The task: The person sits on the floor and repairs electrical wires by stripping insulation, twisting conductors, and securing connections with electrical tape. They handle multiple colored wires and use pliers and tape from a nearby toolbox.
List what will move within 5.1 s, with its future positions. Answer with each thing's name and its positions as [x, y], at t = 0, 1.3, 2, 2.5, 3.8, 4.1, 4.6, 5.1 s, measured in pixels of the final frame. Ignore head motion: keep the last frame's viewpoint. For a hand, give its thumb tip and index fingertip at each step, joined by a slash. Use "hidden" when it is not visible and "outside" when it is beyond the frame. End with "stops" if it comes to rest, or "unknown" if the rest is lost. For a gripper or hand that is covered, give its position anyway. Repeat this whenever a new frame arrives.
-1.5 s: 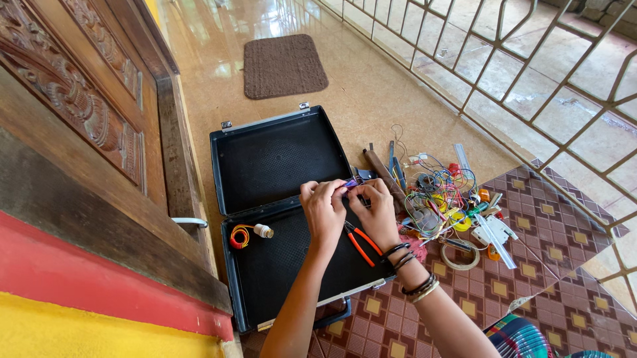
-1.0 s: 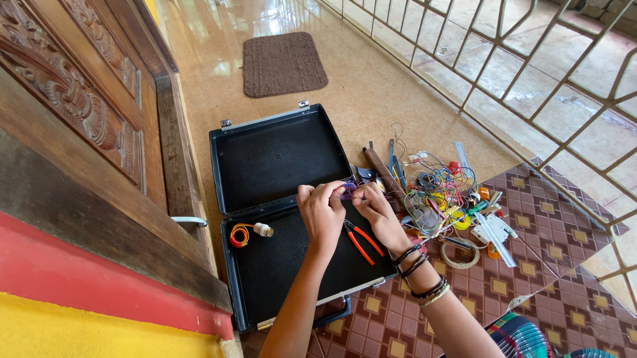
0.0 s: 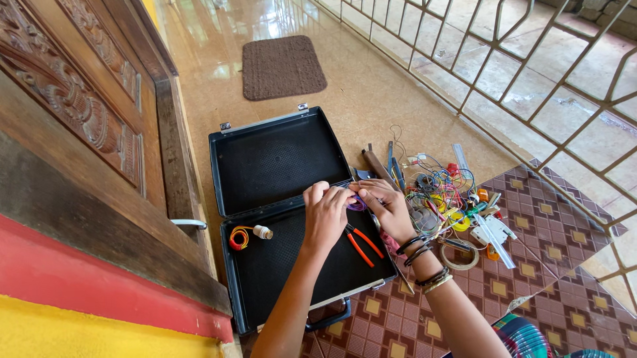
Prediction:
purple wire coil with dark bulb holder: [355, 203] [355, 194] [354, 186] [351, 189] [367, 196] [367, 196] [366, 197] [366, 204]
left hand: [349, 199]/[351, 193] [347, 191]/[349, 185] [345, 186]/[343, 182] [337, 192]/[340, 182] [352, 196]/[357, 191] [356, 196]/[361, 191] [360, 199]/[361, 191] [355, 201]/[359, 192]

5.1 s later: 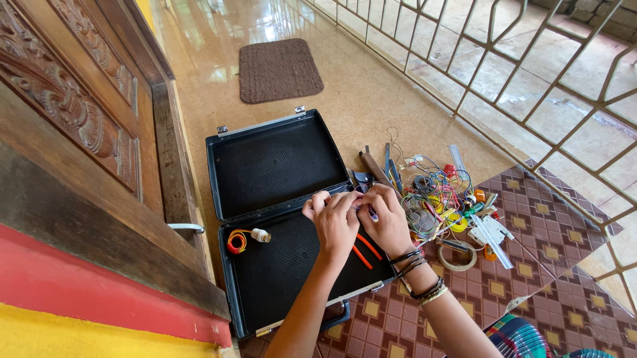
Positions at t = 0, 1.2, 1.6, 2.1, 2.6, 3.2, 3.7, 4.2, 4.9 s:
purple wire coil with dark bulb holder: [364, 206] [354, 180] [355, 184] [358, 185] [359, 199] [358, 197] [366, 203] [353, 192] [346, 189]
left hand: [353, 203]/[357, 195] [351, 186]/[348, 180] [350, 188]/[350, 181] [345, 185]/[351, 181] [352, 194]/[353, 193] [356, 199]/[349, 192] [355, 203]/[358, 199] [347, 190]/[346, 186] [346, 190]/[343, 188]
right hand: [361, 207]/[363, 197] [355, 191]/[358, 184] [357, 196]/[360, 194] [363, 200]/[360, 202] [366, 197]/[361, 191] [362, 200]/[356, 187] [361, 210]/[360, 198] [356, 197]/[366, 186] [350, 197]/[350, 188]

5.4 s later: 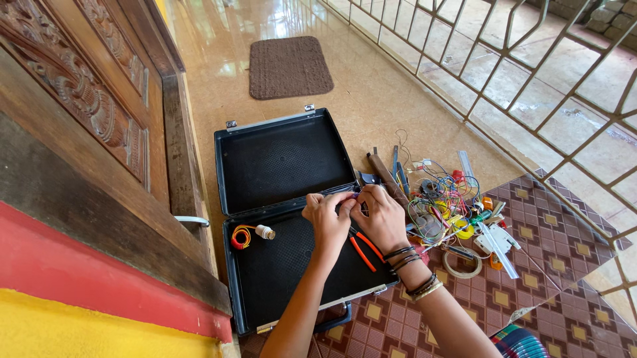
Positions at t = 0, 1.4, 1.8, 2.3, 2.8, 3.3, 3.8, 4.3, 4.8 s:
purple wire coil with dark bulb holder: [353, 198] [362, 206] [365, 215] [353, 198] [360, 197] [356, 213] [355, 208] [360, 209] [360, 205]
left hand: [354, 200]/[352, 194] [353, 201]/[358, 199] [357, 207]/[365, 203] [343, 197]/[349, 186] [352, 200]/[355, 192] [357, 213]/[361, 214] [362, 204]/[348, 191] [349, 202]/[349, 199] [364, 213]/[356, 205]
right hand: [354, 204]/[360, 199] [366, 193]/[361, 194] [368, 202]/[362, 203] [356, 206]/[354, 198] [370, 202]/[368, 196] [366, 209]/[364, 203] [366, 201]/[367, 196] [367, 202]/[361, 195] [371, 203]/[367, 195]

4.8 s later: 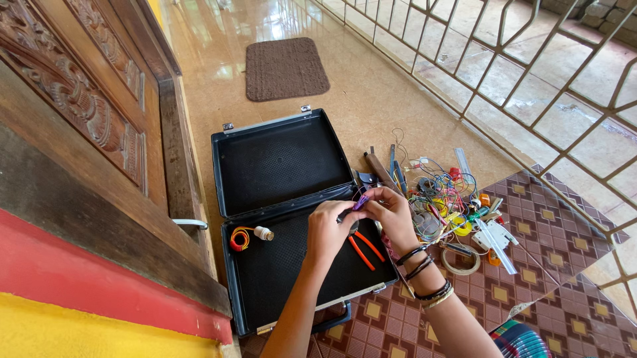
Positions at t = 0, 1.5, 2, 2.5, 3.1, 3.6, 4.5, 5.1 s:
purple wire coil with dark bulb holder: [357, 205] [353, 207] [323, 211] [258, 213] [225, 216] [210, 216] [219, 213] [206, 245]
left hand: [361, 212]/[352, 205] [345, 211]/[345, 203] [328, 216]/[327, 206] [278, 218]/[272, 213] [246, 223]/[245, 221] [235, 230]/[231, 234] [258, 219]/[229, 220] [341, 225]/[332, 211]
right hand: [368, 202]/[364, 195] [362, 205]/[356, 201] [339, 212]/[334, 214] [293, 232]/[294, 227] [270, 231]/[267, 220] [264, 243]/[254, 233] [298, 241]/[286, 228] [348, 214]/[341, 206]

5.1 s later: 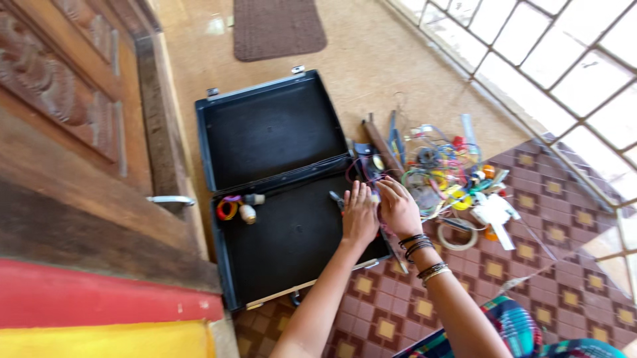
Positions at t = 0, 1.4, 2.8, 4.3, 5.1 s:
yellow and green wires with white bulb holder: hidden [398, 193] [450, 193] [360, 186] [429, 175]
tangle of multicolored wires: [436, 169] [436, 169] [485, 205] [486, 195] [487, 199]
left hand: [375, 202]/[368, 186] [400, 190]/[400, 186] [454, 180]/[443, 197] [335, 178]/[329, 169] [449, 178]/[436, 178]
right hand: [385, 193]/[379, 183] [385, 216]/[390, 196] [476, 185]/[486, 170] [490, 196]/[495, 192] [517, 202]/[512, 198]

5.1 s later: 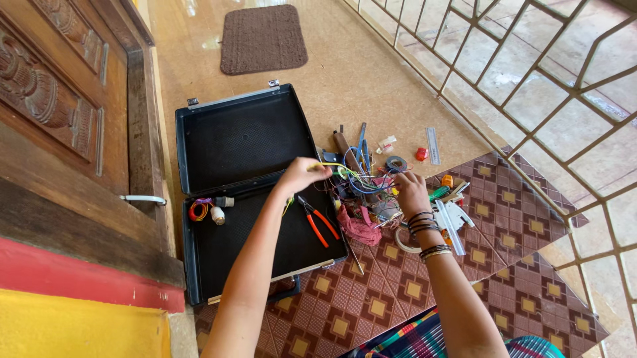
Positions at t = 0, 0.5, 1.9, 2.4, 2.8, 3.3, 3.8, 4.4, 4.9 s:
yellow and green wires with white bulb holder: [317, 171] [300, 129] [338, 134] [348, 148] [341, 163] [365, 158] [356, 140] [362, 142] [351, 137]
tangle of multicolored wires: [370, 185] [382, 191] [386, 180] [391, 173] [387, 176] [387, 186] [379, 178] [379, 178] [380, 172]
left hand: [331, 172]/[326, 173] [306, 95]/[307, 107] [362, 115]/[337, 111] [359, 146]/[353, 133] [355, 171]/[338, 151] [389, 157]/[376, 158] [359, 122]/[362, 134] [370, 129]/[368, 140] [353, 121]/[358, 131]
right hand: [399, 184]/[395, 181] [425, 194]/[415, 192] [401, 145]/[400, 138] [422, 137]/[429, 133] [414, 142]/[418, 135] [395, 137]/[398, 133] [387, 154]/[391, 141] [384, 159]/[394, 160] [402, 159]/[405, 160]

